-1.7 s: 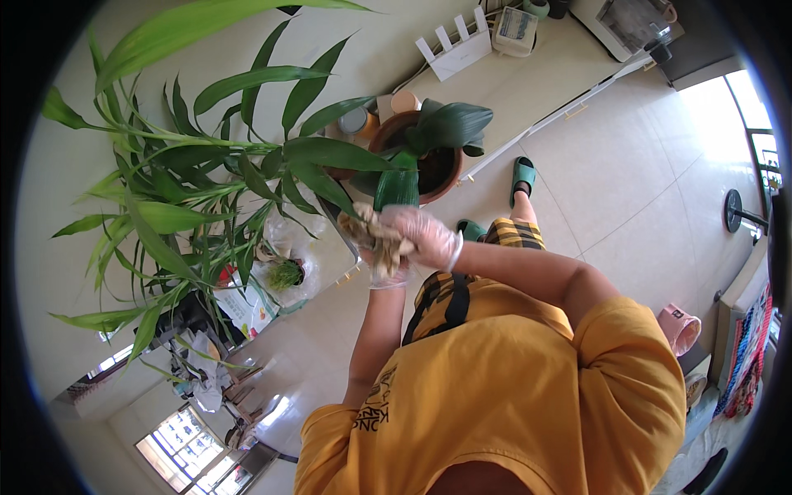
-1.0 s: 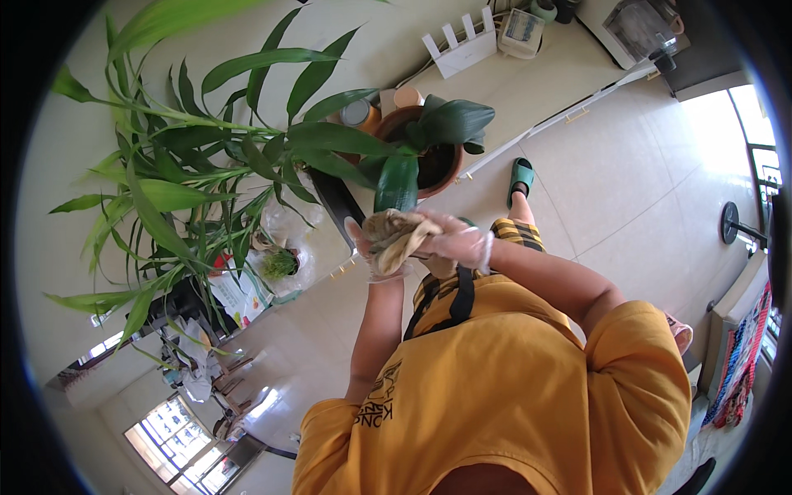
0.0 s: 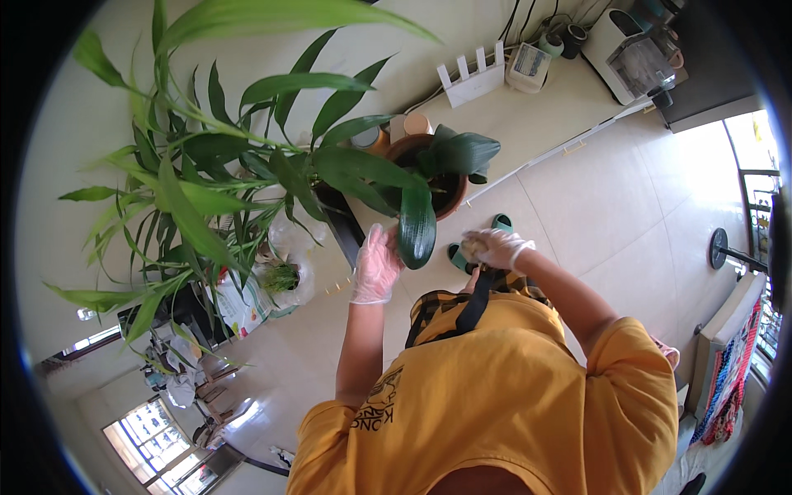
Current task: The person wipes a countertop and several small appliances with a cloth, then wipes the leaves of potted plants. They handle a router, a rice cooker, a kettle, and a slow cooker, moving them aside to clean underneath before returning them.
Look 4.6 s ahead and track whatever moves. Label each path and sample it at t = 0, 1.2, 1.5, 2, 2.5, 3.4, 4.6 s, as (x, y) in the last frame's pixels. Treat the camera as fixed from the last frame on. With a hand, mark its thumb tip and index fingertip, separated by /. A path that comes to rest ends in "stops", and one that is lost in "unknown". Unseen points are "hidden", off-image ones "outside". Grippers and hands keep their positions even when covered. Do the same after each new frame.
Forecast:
beige cleaning cloth: (473, 249) (407, 182) (407, 175) (393, 179) (397, 181) (402, 201) (412, 191)
left hand: (372, 224)/(403, 223) (387, 206)/(398, 193) (385, 200)/(396, 192) (341, 192)/(385, 190) (339, 194)/(374, 188) (353, 190)/(374, 185) (395, 191)/(394, 173)
right hand: (466, 256)/(464, 232) (399, 188)/(400, 182) (404, 179)/(406, 175) (389, 184)/(389, 181) (383, 194)/(383, 184) (394, 203)/(404, 188) (411, 188)/(446, 165)

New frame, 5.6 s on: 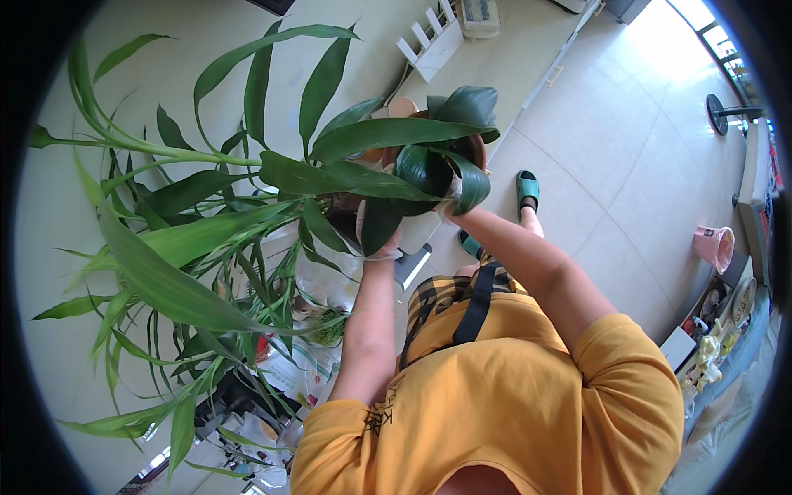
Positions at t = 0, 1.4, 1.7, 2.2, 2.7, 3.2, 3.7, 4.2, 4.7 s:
beige cleaning cloth: hidden (351, 240) (389, 196) (389, 162) (407, 263) hidden hidden hidden hidden
left hand: (358, 203)/(377, 190) (349, 210)/(367, 189) (349, 205)/(370, 186) (351, 202)/(371, 183) (362, 216)/(372, 199) (354, 194)/(360, 178) (367, 173)/(376, 166) (343, 201)/(364, 193) (346, 222)/(367, 203)
right hand: (415, 190)/(415, 168) (374, 239)/(361, 220) (385, 222)/(368, 203) (388, 204)/(383, 182) (409, 270)/(396, 249) (405, 221)/(395, 210) (413, 213)/(403, 202) (401, 208)/(392, 197) (391, 206)/(381, 195)

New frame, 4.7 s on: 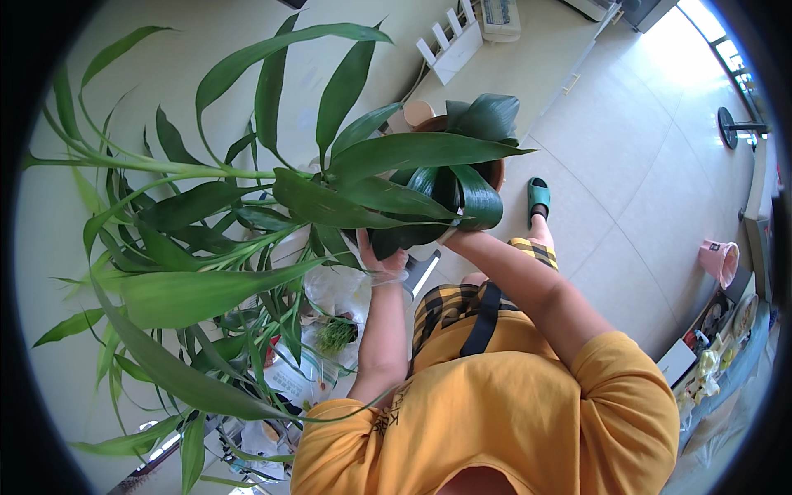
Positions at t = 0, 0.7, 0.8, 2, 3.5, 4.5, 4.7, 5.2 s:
beige cleaning cloth: hidden hidden hidden (564, 163) (465, 117) (489, 132) (461, 140) (463, 135)
left hand: (355, 227)/(377, 209) (355, 224)/(374, 207) (356, 225)/(375, 207) (512, 246)/(521, 237) (493, 129)/(491, 129) (509, 129)/(500, 134) (496, 159)/(483, 125) (500, 166)/(481, 130)
right hand: (403, 214)/(393, 202) (382, 229)/(371, 217) (386, 222)/(375, 211) (573, 133)/(551, 144) (479, 96)/(469, 107) (498, 111)/(490, 127) (474, 118)/(465, 132) (475, 112)/(466, 129)

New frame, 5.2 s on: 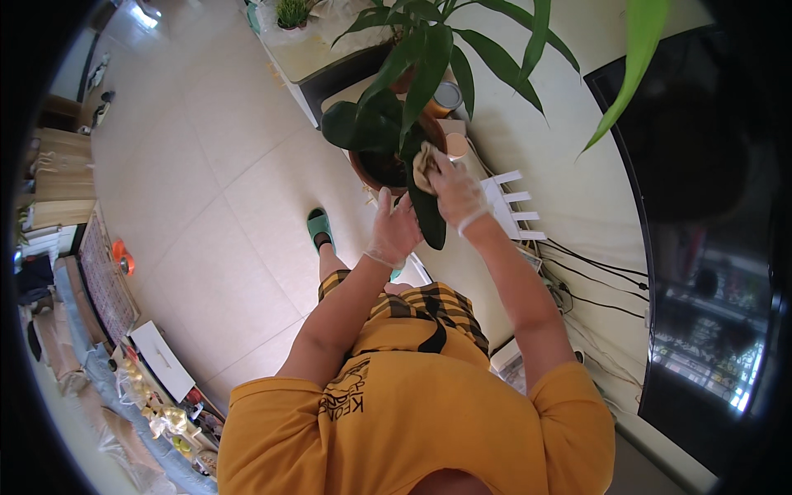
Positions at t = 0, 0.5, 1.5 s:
beige cleaning cloth: (424, 168) (434, 234) (415, 202)
right hand: (442, 187)/(429, 174) (450, 245)/(434, 229) (429, 212)/(420, 194)

